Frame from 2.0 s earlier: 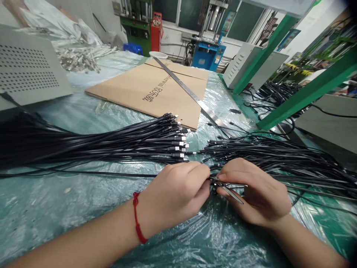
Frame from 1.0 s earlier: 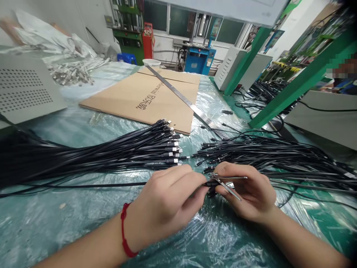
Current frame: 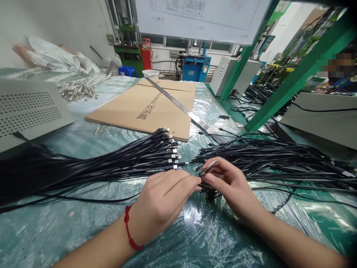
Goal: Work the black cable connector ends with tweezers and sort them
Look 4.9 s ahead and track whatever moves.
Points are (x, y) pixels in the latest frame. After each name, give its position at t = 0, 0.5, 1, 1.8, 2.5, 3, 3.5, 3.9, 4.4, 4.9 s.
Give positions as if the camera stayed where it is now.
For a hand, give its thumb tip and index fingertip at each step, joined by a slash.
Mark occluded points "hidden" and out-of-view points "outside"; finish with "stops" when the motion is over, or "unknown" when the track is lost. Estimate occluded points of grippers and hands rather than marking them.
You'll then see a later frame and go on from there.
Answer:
small metal tweezer-like clipper: (209, 170) (217, 202) (214, 201) (212, 175) (268, 128) outside (277, 126) (213, 167) (221, 186) (215, 191)
black cable with connectors: (100, 201) (104, 200) (102, 201) (98, 205) (208, 130) (294, 133) hidden hidden hidden hidden
black cable with connectors: hidden hidden hidden hidden hidden hidden hidden (92, 185) (103, 183) (104, 182)
left hand: (194, 187)/(203, 183) (200, 192)/(202, 190) (193, 190)/(200, 190) (195, 186)/(201, 181) (177, 167)/(184, 165) (174, 172)/(171, 176) (171, 173)/(171, 177) (181, 170)/(183, 170) (192, 183)/(196, 181) (190, 185)/(196, 187)
right hand: (205, 176)/(205, 171) (212, 201)/(208, 191) (210, 201)/(205, 192) (205, 181)/(205, 172) (271, 123)/(269, 128) outside (253, 129)/(255, 129) (207, 172)/(206, 164) (212, 188)/(212, 179) (207, 193)/(205, 183)

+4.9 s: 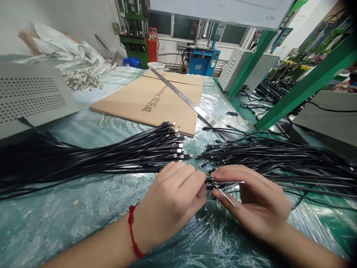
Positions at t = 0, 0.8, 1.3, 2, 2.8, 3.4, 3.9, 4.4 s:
small metal tweezer-like clipper: (226, 189) (226, 179) (224, 162) (226, 193) (228, 186) (234, 167) (318, 148) outside
black cable with connectors: (109, 172) (110, 172) (111, 177) (108, 178) (106, 180) (103, 178) hidden hidden
left hand: (199, 181)/(205, 184) (200, 183)/(206, 185) (203, 183)/(214, 178) (199, 179)/(206, 179) (202, 182)/(207, 181) (201, 177)/(206, 174) (181, 165)/(180, 164) (172, 169)/(173, 174)
right hand: (216, 191)/(216, 181) (215, 182)/(217, 172) (217, 170)/(217, 162) (218, 191)/(217, 183) (217, 185)/(216, 178) (223, 171)/(225, 161) unknown

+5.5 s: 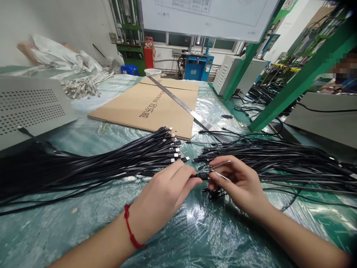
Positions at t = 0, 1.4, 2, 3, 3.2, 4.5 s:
small metal tweezer-like clipper: (220, 169) (214, 198) (218, 178) (215, 194) stops
left hand: (197, 180)/(196, 179) (192, 190)/(200, 195) (198, 186)/(203, 185) (190, 184)/(196, 189) (189, 184)/(197, 190) (190, 186)/(195, 193)
right hand: (211, 173)/(211, 166) (207, 194)/(204, 189) (209, 181)/(211, 173) (207, 191)/(203, 184) stops

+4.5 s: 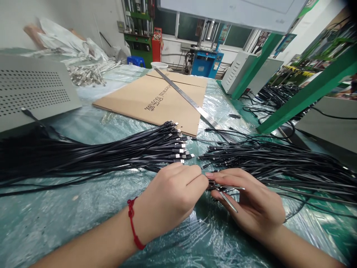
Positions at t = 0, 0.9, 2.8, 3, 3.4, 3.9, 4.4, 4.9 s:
small metal tweezer-like clipper: (226, 194) (223, 164) outside (301, 129) (237, 162) (238, 192) (233, 193) (238, 186)
black cable with connectors: hidden hidden hidden (79, 183) (96, 184) (104, 181) (103, 182) (107, 182)
left hand: (198, 183)/(202, 191) (206, 183)/(210, 178) (188, 163)/(188, 167) (200, 173)/(204, 172) (211, 185)/(219, 179) (207, 186)/(212, 186) stops
right hand: (215, 191)/(214, 182) (216, 169)/(215, 166) outside (292, 128)/(291, 132) (228, 170)/(228, 162) (226, 194)/(230, 184) (223, 195)/(223, 184) (224, 189)/(226, 179)

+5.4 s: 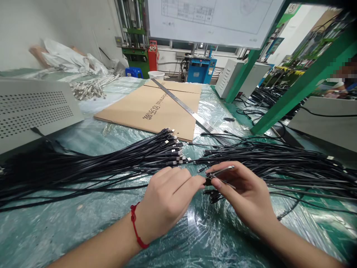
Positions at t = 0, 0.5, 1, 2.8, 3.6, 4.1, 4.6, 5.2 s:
small metal tweezer-like clipper: (221, 174) (222, 197) (220, 196) outside (224, 183) (221, 193) (221, 194) (214, 169)
black cable with connectors: hidden hidden hidden (92, 187) (112, 179) stops
left hand: (199, 183)/(205, 181) (201, 184)/(203, 183) (199, 185)/(202, 186) (185, 177)/(187, 181) (199, 186)/(204, 182) (200, 186)/(205, 186) (199, 188)/(206, 187) (196, 189)/(209, 182)
right hand: (211, 179)/(213, 170) (214, 195)/(214, 186) (214, 194)/(208, 189) (343, 126)/(325, 128) (215, 187)/(216, 177) (214, 194)/(211, 184) (214, 193)/(209, 186) (209, 176)/(208, 170)

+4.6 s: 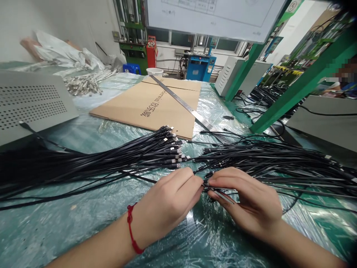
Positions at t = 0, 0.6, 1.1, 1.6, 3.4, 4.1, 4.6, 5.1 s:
small metal tweezer-like clipper: (222, 194) (215, 168) (220, 199) (221, 198) outside (228, 175) (225, 192) (223, 196)
black cable with connectors: hidden hidden hidden hidden (72, 190) (105, 180) stops
left hand: (200, 187)/(206, 187) (197, 189)/(210, 182) (193, 186)/(204, 187) (193, 187)/(205, 184) (166, 171)/(166, 173) (196, 176)/(201, 176) (198, 183)/(203, 183) (199, 187)/(206, 188)
right hand: (214, 192)/(210, 186) (210, 175)/(208, 169) (217, 196)/(215, 188) (215, 197)/(212, 191) outside (219, 181)/(218, 169) (216, 191)/(219, 182) (215, 195)/(216, 186)

